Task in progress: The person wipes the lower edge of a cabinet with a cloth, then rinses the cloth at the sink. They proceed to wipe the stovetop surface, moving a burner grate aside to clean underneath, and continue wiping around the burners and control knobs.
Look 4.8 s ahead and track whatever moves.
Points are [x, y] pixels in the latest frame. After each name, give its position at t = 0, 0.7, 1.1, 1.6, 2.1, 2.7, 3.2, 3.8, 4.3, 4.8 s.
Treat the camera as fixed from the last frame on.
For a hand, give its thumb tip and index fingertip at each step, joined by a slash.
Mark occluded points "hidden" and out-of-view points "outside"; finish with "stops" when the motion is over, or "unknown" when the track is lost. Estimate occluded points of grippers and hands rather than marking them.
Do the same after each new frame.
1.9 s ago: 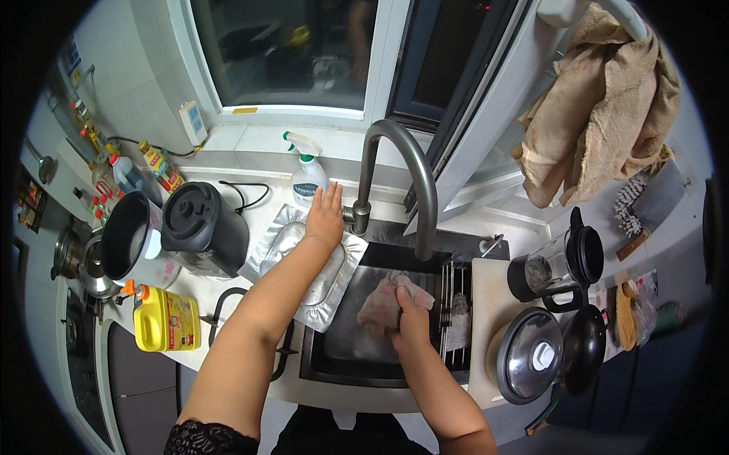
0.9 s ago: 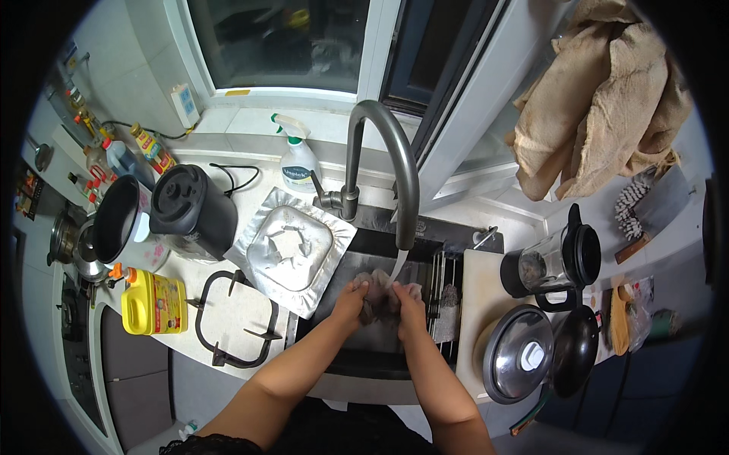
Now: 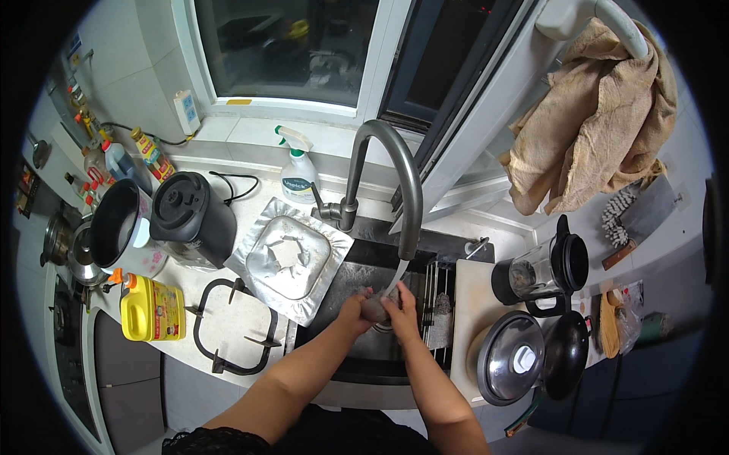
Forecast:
pink and gray cleaning cloth: [375, 307] [380, 306] [374, 294] [371, 309] [371, 310] [363, 327] [367, 321] [373, 305] [367, 316] [376, 310]
left hand: [361, 287]/[372, 290] [378, 279]/[381, 289] [366, 276]/[366, 276] [365, 294]/[370, 291] [364, 307]/[370, 287] [365, 294]/[377, 304] [363, 293]/[377, 304] [366, 285]/[379, 293] [352, 291]/[369, 307] [358, 290]/[376, 300]
right hand: [388, 295]/[393, 287] [385, 291]/[384, 295] [389, 288]/[396, 283] [383, 324]/[382, 312] [384, 295]/[370, 297] [360, 326]/[362, 313] [363, 313]/[367, 311] [393, 303]/[378, 309] [378, 305]/[378, 299] [375, 299]/[376, 307]

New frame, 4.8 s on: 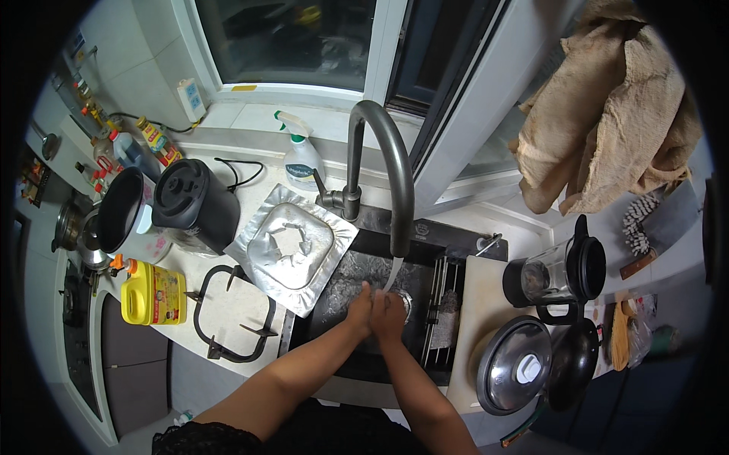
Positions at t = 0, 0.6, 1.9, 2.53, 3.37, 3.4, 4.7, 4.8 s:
pink and gray cleaning cloth: [379, 305] [377, 314] [370, 298] [382, 298] [377, 317] [377, 318] [377, 323] [375, 324]
left hand: [363, 282]/[382, 294] [374, 289]/[376, 296] [365, 293]/[360, 294] [325, 169]/[314, 173] [363, 299]/[378, 299] [362, 298]/[378, 299] [385, 342]/[388, 334] [385, 344]/[383, 337]
right hand: [378, 293]/[379, 302] [383, 295]/[380, 302] [377, 294]/[376, 283] [376, 297]/[384, 290] [399, 300]/[382, 293] [401, 301]/[379, 294] [374, 299]/[370, 292] [374, 294]/[371, 304]

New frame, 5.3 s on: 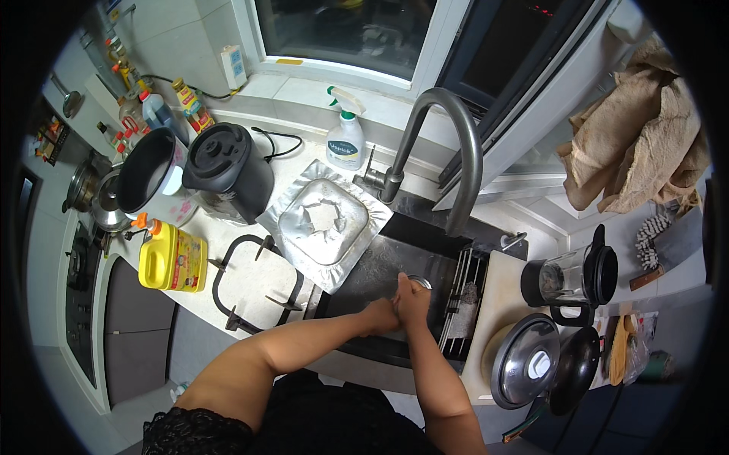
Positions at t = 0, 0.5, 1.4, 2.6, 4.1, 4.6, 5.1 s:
pink and gray cleaning cloth: [398, 307] [388, 301] [376, 313] [297, 363] [134, 265] [104, 281] [94, 268]
left hand: [403, 325]/[392, 324] [394, 317]/[379, 315] [368, 310]/[375, 314] [228, 364]/[228, 365] [127, 285]/[128, 279] [102, 308]/[102, 307] [96, 334]/[95, 333]
right hand: [401, 274]/[397, 296] [395, 287]/[395, 282] [401, 339]/[401, 324] [291, 375]/[291, 364] [134, 265]/[136, 248] [104, 287]/[101, 272] [95, 283]/[94, 264]

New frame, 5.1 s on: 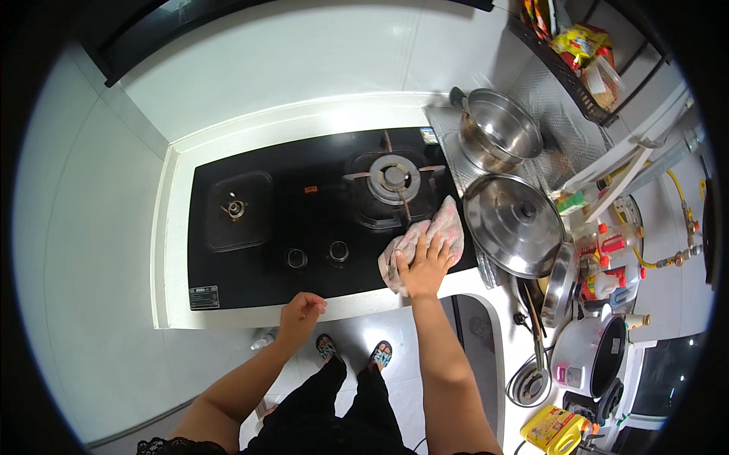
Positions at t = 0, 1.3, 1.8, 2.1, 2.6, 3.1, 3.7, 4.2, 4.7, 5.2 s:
pink and gray cleaning cloth: [424, 242] [307, 318] [301, 365] [371, 337] [430, 348] [400, 349] [301, 306] [316, 301] [313, 300] [371, 346]
left hand: [319, 305]/[319, 302] [265, 306]/[265, 297] [258, 317]/[255, 307] [320, 325]/[323, 294] [310, 325]/[312, 325] [341, 349]/[343, 345] [268, 322]/[271, 324] [265, 333]/[260, 326] [278, 344]/[274, 330] [315, 361]/[312, 354]
right hand: [399, 254]/[424, 234] [321, 337]/[316, 328] [312, 369]/[309, 358] [397, 345]/[380, 321] [460, 334]/[445, 321] [433, 332]/[415, 315] [304, 323]/[297, 307] [317, 311]/[311, 294] [323, 297]/[317, 284] [360, 329]/[362, 313]

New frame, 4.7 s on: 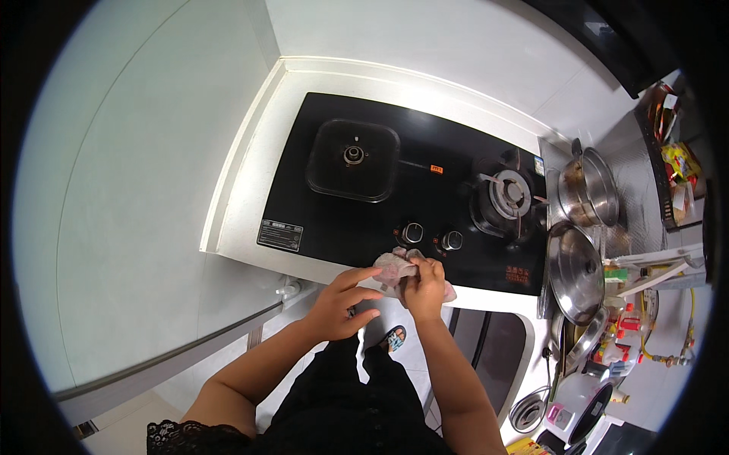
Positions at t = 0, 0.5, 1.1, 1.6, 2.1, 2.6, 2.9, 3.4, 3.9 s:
pink and gray cleaning cloth: [406, 276] [453, 339] [457, 365] [463, 373] [455, 377] [452, 350] [431, 337] [382, 244] [362, 223]
left hand: [374, 313]/[379, 300] [408, 341]/[408, 333] [414, 356]/[410, 353] [438, 350]/[451, 342] [410, 366]/[408, 364] [305, 429]/[294, 411] [369, 344]/[363, 330] [361, 276]/[349, 257] [324, 274]/[316, 259]
right hand: [417, 276]/[416, 263] [450, 320]/[457, 306] [452, 340]/[449, 338] [451, 356]/[450, 351] [438, 368]/[437, 354] [441, 329]/[440, 324] [427, 306]/[425, 305] [375, 258]/[366, 234] [363, 226]/[357, 205]

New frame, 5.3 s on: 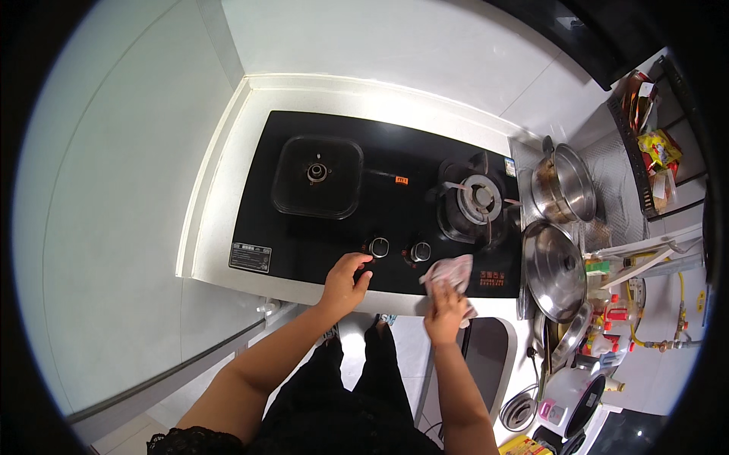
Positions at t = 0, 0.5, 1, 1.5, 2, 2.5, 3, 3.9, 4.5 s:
pink and gray cleaning cloth: [449, 284] [409, 175] [444, 255] [442, 272] [460, 285] [458, 273] [448, 269] stops
left hand: [368, 273]/[369, 257] [361, 278]/[362, 264] [354, 280]/[354, 267] [362, 281]/[364, 269] [388, 294]/[391, 282] [409, 276]/[404, 248] [412, 264]/[416, 240] stops
right hand: [434, 305]/[434, 283] [415, 204]/[408, 184] [451, 277]/[447, 266] [426, 287]/[437, 266] [456, 288]/[456, 287] [452, 270]/[451, 268] [414, 255]/[419, 250] [421, 251]/[424, 258] [419, 250]/[424, 259]

